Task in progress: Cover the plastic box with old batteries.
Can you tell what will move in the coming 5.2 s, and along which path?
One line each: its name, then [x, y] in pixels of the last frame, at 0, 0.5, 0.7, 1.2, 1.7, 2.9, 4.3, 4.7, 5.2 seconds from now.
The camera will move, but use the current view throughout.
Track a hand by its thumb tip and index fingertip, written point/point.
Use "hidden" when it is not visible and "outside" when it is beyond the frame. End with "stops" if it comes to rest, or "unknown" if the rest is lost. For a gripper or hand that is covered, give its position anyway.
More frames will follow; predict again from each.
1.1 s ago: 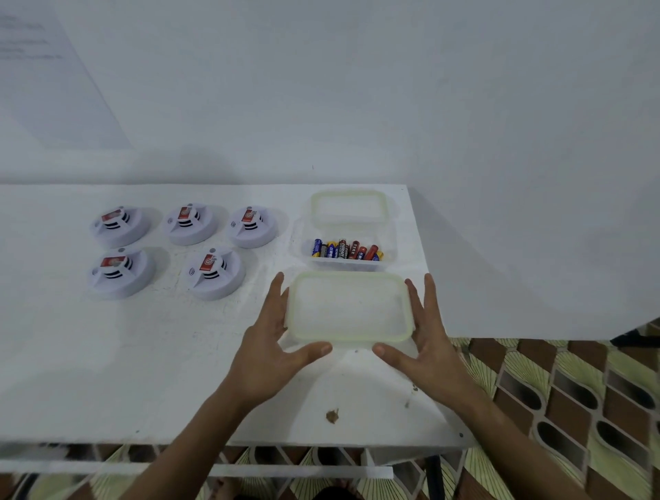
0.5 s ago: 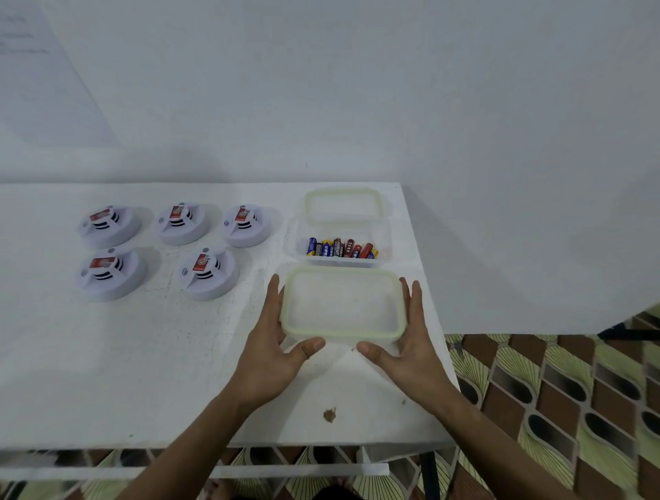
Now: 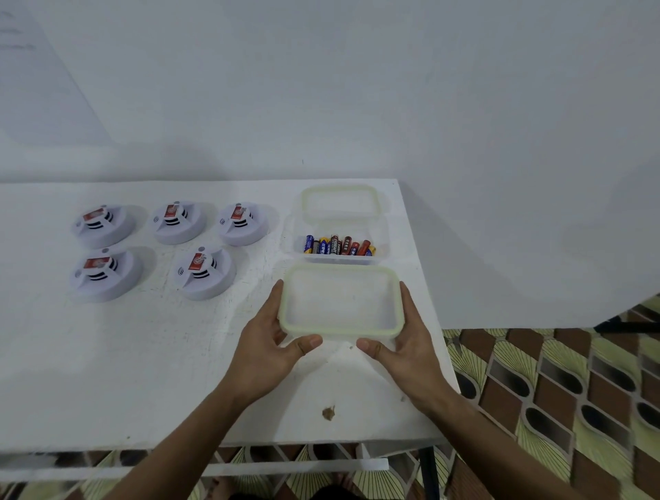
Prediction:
small clear plastic lid with green rim: [340, 203] [340, 203] [340, 203] [340, 203] [341, 202] [344, 226] stops
left hand: [319, 338]/[297, 277] [303, 290]/[277, 242] [308, 233]/[286, 193] [314, 207]/[306, 173] [309, 223]/[311, 173] [303, 253]/[310, 189] [314, 242]/[309, 190] [312, 216]/[290, 176] [322, 236]/[295, 186]
right hand: [355, 340]/[385, 280] [383, 307]/[418, 239] [376, 250]/[403, 191] [366, 211]/[375, 171] [375, 229]/[372, 180] [385, 259]/[384, 196] [377, 238]/[384, 199] [381, 228]/[401, 196] [372, 233]/[395, 197]

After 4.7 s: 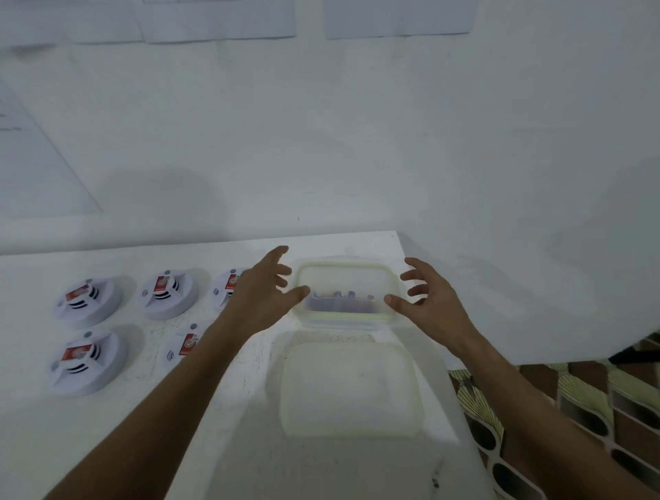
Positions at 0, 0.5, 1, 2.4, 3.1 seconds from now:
left hand: [312, 288]/[286, 244] [323, 309]/[292, 254] [326, 319]/[298, 253] [325, 315]/[312, 269] [322, 421]/[292, 311]
right hand: [386, 296]/[404, 259] [377, 303]/[398, 260] [375, 304]/[393, 261] [375, 317]/[377, 268] [388, 412]/[405, 315]

